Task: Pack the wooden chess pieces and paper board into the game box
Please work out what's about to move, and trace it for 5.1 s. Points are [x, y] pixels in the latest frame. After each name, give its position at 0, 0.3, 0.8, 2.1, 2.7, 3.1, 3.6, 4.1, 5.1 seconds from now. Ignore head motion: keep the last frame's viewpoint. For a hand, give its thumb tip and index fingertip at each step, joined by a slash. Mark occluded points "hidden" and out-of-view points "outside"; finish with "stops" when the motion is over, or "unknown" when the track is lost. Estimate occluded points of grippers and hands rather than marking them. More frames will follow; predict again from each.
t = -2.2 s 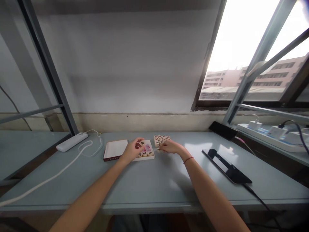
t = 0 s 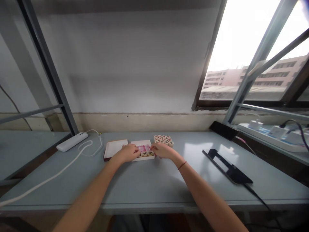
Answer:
second pair of wooden chess pieces: hidden [145, 151] [148, 145] [163, 148] [163, 148] [161, 148] hidden hidden hidden
third pair of wooden chess pieces: hidden hidden hidden hidden hidden hidden [148, 154] [148, 147] [150, 148]
left hand: [140, 151]/[137, 157] [140, 153]/[137, 156] [147, 145]/[145, 147] [148, 149]/[148, 142] [147, 150]/[148, 147] [147, 155]/[146, 151] [147, 157]/[144, 155] [150, 149]/[148, 149] [152, 153]/[153, 146]
right hand: [155, 150]/[152, 152] [155, 151]/[150, 153] [152, 145]/[152, 147] [164, 147]/[169, 149] [163, 152]/[169, 152] [163, 150]/[168, 151] [153, 160]/[151, 153] [153, 147]/[154, 148] [151, 148]/[158, 152]

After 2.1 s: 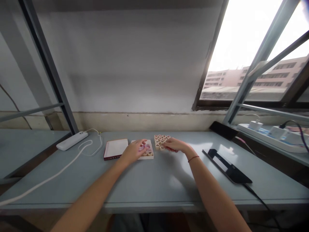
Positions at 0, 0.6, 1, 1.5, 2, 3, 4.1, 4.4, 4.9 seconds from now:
third pair of wooden chess pieces: hidden hidden hidden [147, 153] [148, 147] [150, 148] [167, 147] [167, 147] hidden
left hand: [148, 148]/[148, 142] [147, 149]/[148, 146] [147, 155]/[146, 151] [147, 156]/[144, 155] [150, 149]/[148, 148] [152, 153]/[153, 145] [150, 152]/[150, 141] [151, 152]/[150, 142] [151, 158]/[148, 152]
right hand: [164, 146]/[169, 149] [163, 151]/[169, 151] [163, 149]/[167, 150] [153, 160]/[151, 153] [153, 146]/[154, 147] [152, 147]/[158, 151] [166, 147]/[173, 150] [169, 151]/[173, 151] [160, 152]/[158, 148]

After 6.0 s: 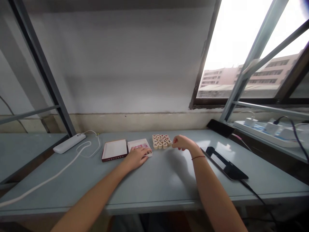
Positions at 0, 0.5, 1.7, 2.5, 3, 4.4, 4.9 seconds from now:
folded paper board with red grid: [141, 147] [141, 147] [141, 147] [137, 150] [139, 136] [169, 158] [169, 158]
left hand: [147, 157]/[152, 152] [149, 155]/[153, 154] [148, 157]/[150, 156] [131, 147]/[131, 143] [129, 149]/[130, 144] [144, 170]/[141, 172] [145, 167]/[144, 169]
right hand: [174, 147]/[175, 147] [171, 146]/[173, 146] [172, 146]/[177, 148] [147, 144]/[145, 144] [149, 136]/[148, 137] [150, 169]/[153, 173] [151, 165]/[154, 171]

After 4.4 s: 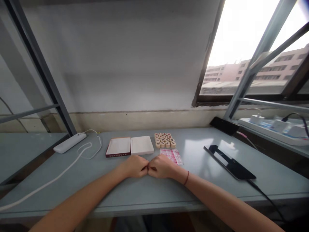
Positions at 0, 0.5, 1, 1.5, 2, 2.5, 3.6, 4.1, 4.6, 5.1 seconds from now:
white game box tray: [142, 145] [142, 145] [142, 145] [142, 145] [142, 145] [142, 145] [143, 156] [145, 159] stops
folded paper board with red grid: [171, 157] [171, 157] [171, 157] [171, 157] [171, 157] [170, 157] [142, 156] [142, 157] [145, 160] [145, 160]
left hand: [146, 170]/[143, 171] [147, 166]/[146, 169] [147, 165]/[146, 168] [147, 164]/[145, 166] [148, 164]/[144, 167] [149, 162]/[145, 166] [135, 147]/[135, 148] [135, 144]/[135, 146] [136, 145]/[136, 147] [137, 145]/[137, 147]
right hand: [152, 168]/[155, 172] [154, 164]/[156, 170] [153, 163]/[156, 169] [153, 163]/[156, 168] [165, 153]/[164, 153] [170, 153]/[168, 153] [147, 154]/[142, 152] [145, 158]/[144, 157] [154, 133]/[154, 131] [153, 136]/[152, 133]

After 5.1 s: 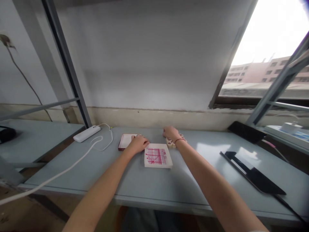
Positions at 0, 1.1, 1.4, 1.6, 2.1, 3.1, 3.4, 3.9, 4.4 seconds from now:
round wooden chess piece: [165, 135] [153, 144] [151, 147] [150, 147] [148, 147] [148, 147] [148, 147] hidden hidden
round wooden chess piece: hidden hidden hidden hidden hidden hidden [160, 140] [155, 140] [155, 146]
left hand: [149, 142]/[148, 144] [151, 152]/[150, 150] [148, 146]/[149, 143] [147, 145]/[149, 144] [147, 143]/[151, 142] [144, 140]/[145, 141] [145, 139]/[146, 139] [156, 143]/[158, 139] [154, 152]/[152, 145]
right hand: [164, 134]/[163, 132] [158, 146]/[153, 143] [154, 149]/[154, 147] [154, 150]/[154, 148] [156, 141]/[157, 141] unknown

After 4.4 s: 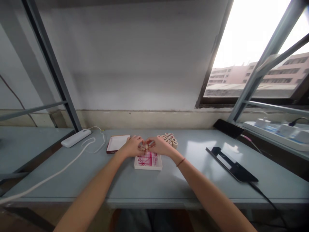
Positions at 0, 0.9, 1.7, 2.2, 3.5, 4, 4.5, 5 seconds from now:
round wooden chess piece: hidden hidden [166, 135] [150, 139] [153, 144] [150, 148] stops
left hand: [145, 153]/[143, 146] [145, 152]/[145, 149] [146, 152]/[146, 147] [151, 145]/[152, 137] [151, 151]/[151, 150] [147, 152]/[147, 145] [148, 151]/[147, 147] [151, 152]/[150, 149]
right hand: [150, 149]/[146, 146] [153, 141]/[153, 140] [166, 136]/[166, 134] [150, 140]/[151, 138] [156, 144]/[152, 144] [154, 150]/[151, 147] [153, 146]/[152, 144] [169, 135]/[173, 134]

